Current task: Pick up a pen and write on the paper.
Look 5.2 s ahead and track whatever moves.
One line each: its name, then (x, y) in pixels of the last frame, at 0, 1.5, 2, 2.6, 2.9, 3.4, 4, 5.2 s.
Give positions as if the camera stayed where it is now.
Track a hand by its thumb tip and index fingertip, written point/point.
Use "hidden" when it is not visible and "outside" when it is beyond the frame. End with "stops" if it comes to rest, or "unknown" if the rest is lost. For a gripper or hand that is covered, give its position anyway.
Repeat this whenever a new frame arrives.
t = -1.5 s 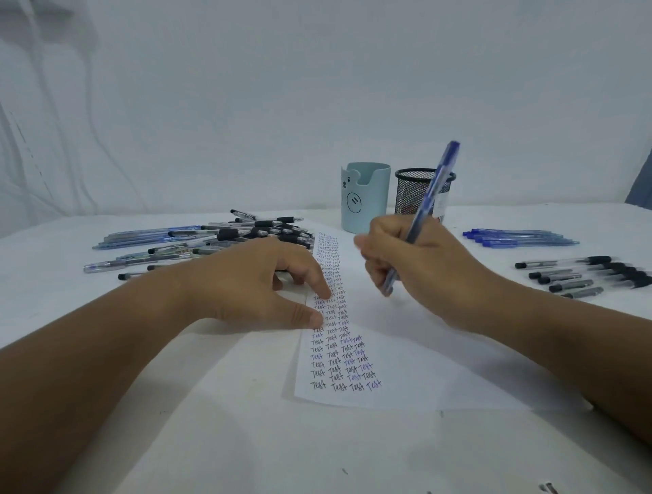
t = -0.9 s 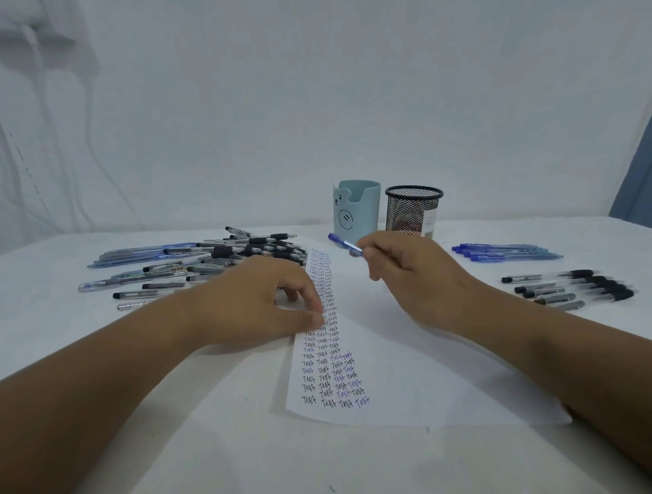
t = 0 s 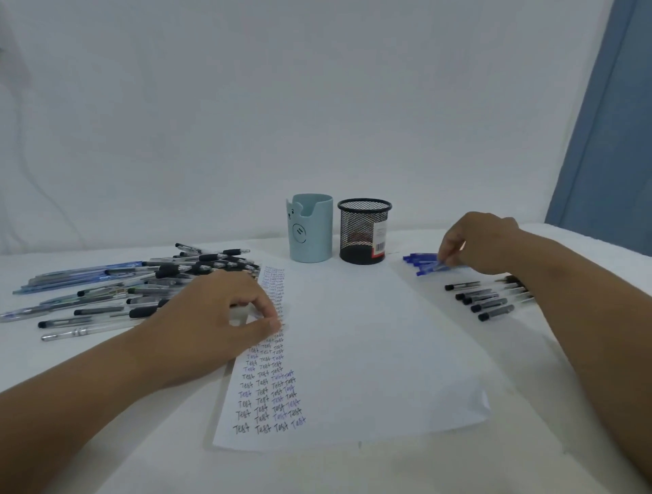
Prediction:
blue ballpoint pen: (442, 268) (410, 279) stops
clear pen with black grip: (104, 317) (150, 307) (152, 309) (202, 262) (235, 286) (279, 274) (276, 265) (349, 248)
translucent white pen: (97, 329) (97, 329) (97, 329) (97, 329) (96, 344) (95, 364) hidden hidden
left hand: (280, 320)/(275, 324) (151, 319)/(158, 309) (154, 323)/(165, 303) (208, 253)/(227, 250) (228, 302)/(248, 281) (182, 348)/(181, 334) (222, 318)/(239, 302) (266, 353)/(267, 328)
right hand: (443, 264)/(441, 264) (283, 336)/(275, 336) (283, 335)/(275, 336) (286, 331)/(277, 329) (283, 307)/(262, 270) (300, 277)/(306, 283) (299, 278)/(304, 284) (378, 183)/(365, 243)

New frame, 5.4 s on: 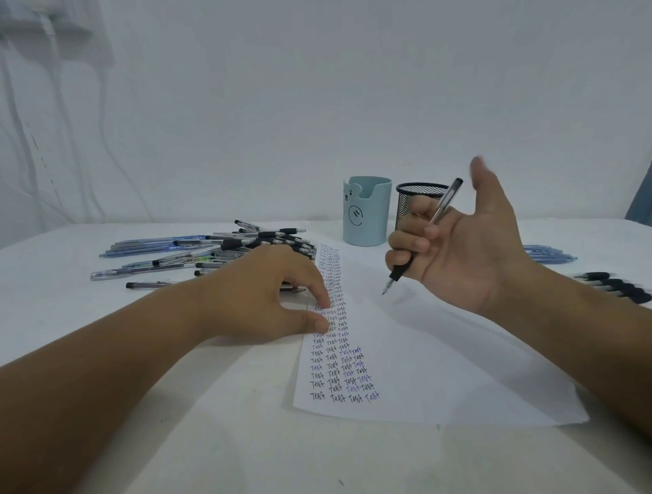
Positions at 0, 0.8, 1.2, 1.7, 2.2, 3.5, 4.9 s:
clear pen with black grip: (423, 235) (411, 265) (396, 275) (396, 278) (399, 276) (424, 243) (456, 247)
left hand: (331, 325)/(332, 306) (329, 343)/(332, 307) (330, 341)/(335, 306) (332, 346)/(334, 304) (329, 344)/(332, 307) (331, 347)/(335, 305) (357, 301)/(348, 302)
right hand: (465, 156)/(421, 207) (333, 291)/(359, 314) (338, 319)/(375, 322) (337, 319)/(373, 324) (345, 320)/(379, 322) (344, 251)/(377, 292) (432, 255)/(421, 253)

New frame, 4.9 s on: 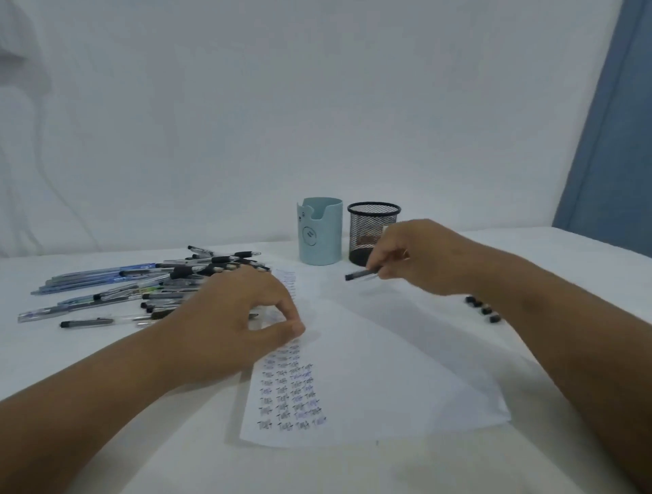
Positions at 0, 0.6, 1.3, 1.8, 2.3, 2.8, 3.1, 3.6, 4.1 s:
clear pen with black grip: (387, 268) (496, 280) (487, 288) stops
clear pen with dark blue ink: (71, 307) hidden hidden hidden hidden hidden hidden (102, 284) (200, 252)
left hand: (303, 324)/(296, 325) (308, 319)/(304, 309) (153, 269)/(169, 268) (85, 302)/(103, 293) (115, 287)/(115, 284) (153, 274)/(162, 262) (104, 292)/(110, 292) (102, 279)/(102, 288) (193, 252)/(209, 276)
right hand: (377, 272)/(367, 271) (489, 276)/(471, 281) (278, 317)/(267, 313) (235, 335)/(244, 338) (240, 339)/(242, 340) (242, 339)/(243, 337) (243, 339)/(243, 338) (243, 339)/(241, 337) (249, 297)/(246, 297)

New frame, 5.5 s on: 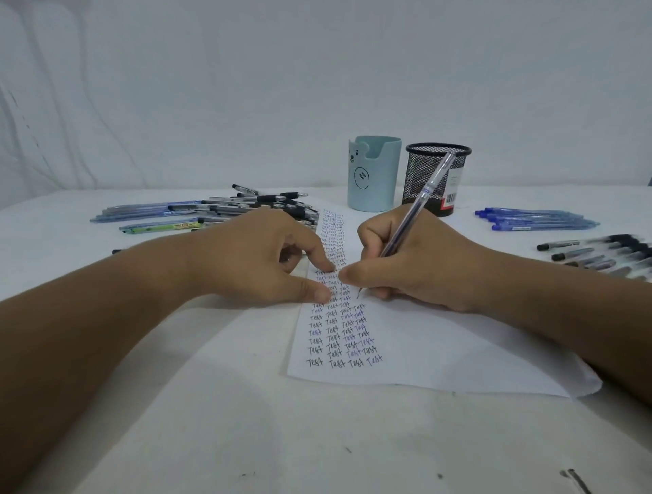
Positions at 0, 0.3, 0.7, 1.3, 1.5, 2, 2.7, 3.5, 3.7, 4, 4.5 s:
clear pen with dark blue ink: (407, 222) (401, 228) (402, 228) (404, 224) (405, 223) (406, 221) (449, 178) (424, 175) (418, 178) (414, 183) (427, 162)
left hand: (336, 296)/(340, 274) (335, 295)/(336, 275) (334, 295)/(336, 275) (332, 294)/(337, 273) (334, 294)/(338, 273) (334, 294)/(338, 273) (310, 246)/(336, 215) (326, 238)/(336, 205) (330, 240)/(337, 224) (342, 229)/(332, 218) (374, 232)/(347, 185)
right hand: (340, 275)/(378, 273) (341, 279)/(378, 281) (338, 279)/(377, 281) (349, 278)/(385, 276) (349, 278)/(387, 276) (353, 275)/(388, 269) (360, 201)/(385, 216) (373, 196)/(386, 205) (372, 197)/(376, 203) (377, 195)/(371, 208) (400, 169)/(386, 188)

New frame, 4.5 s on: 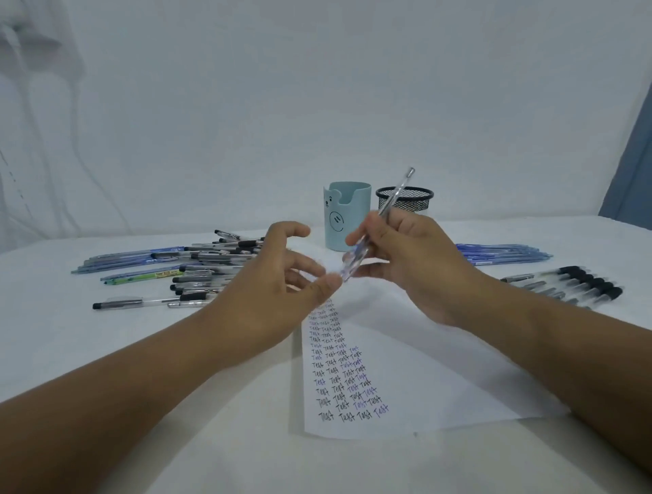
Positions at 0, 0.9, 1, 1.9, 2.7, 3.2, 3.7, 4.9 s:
clear pen with dark blue ink: (378, 224) (496, 262) (501, 260) (520, 267) stops
translucent white pen: (199, 304) (199, 304) (199, 304) (199, 304) (222, 295) (221, 291) (290, 242) (365, 287)
left hand: (341, 280)/(318, 236) (336, 321)/(339, 298) (338, 322)/(340, 296) (226, 314)/(233, 310) (243, 297)/(242, 278) (244, 292)/(240, 296) (288, 238)/(286, 234) (311, 342)/(312, 316)
right hand: (364, 219)/(354, 236) (502, 263)/(488, 260) (513, 261)/(495, 261) (343, 320)/(343, 314) (344, 321)/(344, 314) (344, 320)/(344, 312) (332, 288)/(329, 245) (323, 323)/(357, 327)

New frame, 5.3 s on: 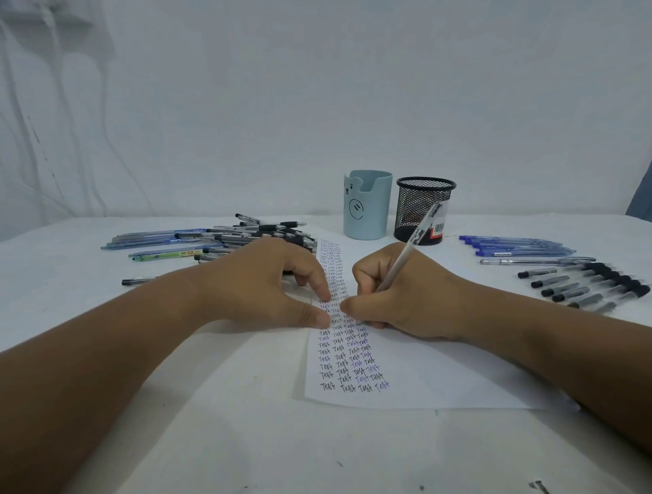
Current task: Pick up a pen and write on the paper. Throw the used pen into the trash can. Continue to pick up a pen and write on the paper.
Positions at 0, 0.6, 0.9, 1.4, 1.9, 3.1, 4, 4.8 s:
translucent white pen: (400, 261) (375, 230) (435, 216) outside outside hidden hidden hidden
clear pen with black grip: (153, 280) (153, 280) (153, 280) hidden hidden hidden (283, 255) (239, 258)
left hand: (332, 320)/(333, 298) (342, 221)/(342, 192) (410, 212)/(414, 207) outside outside outside (282, 266)/(292, 265) (237, 267)/(239, 265)
right hand: (347, 307)/(382, 310) (373, 232)/(404, 256) (489, 229)/(481, 244) unknown

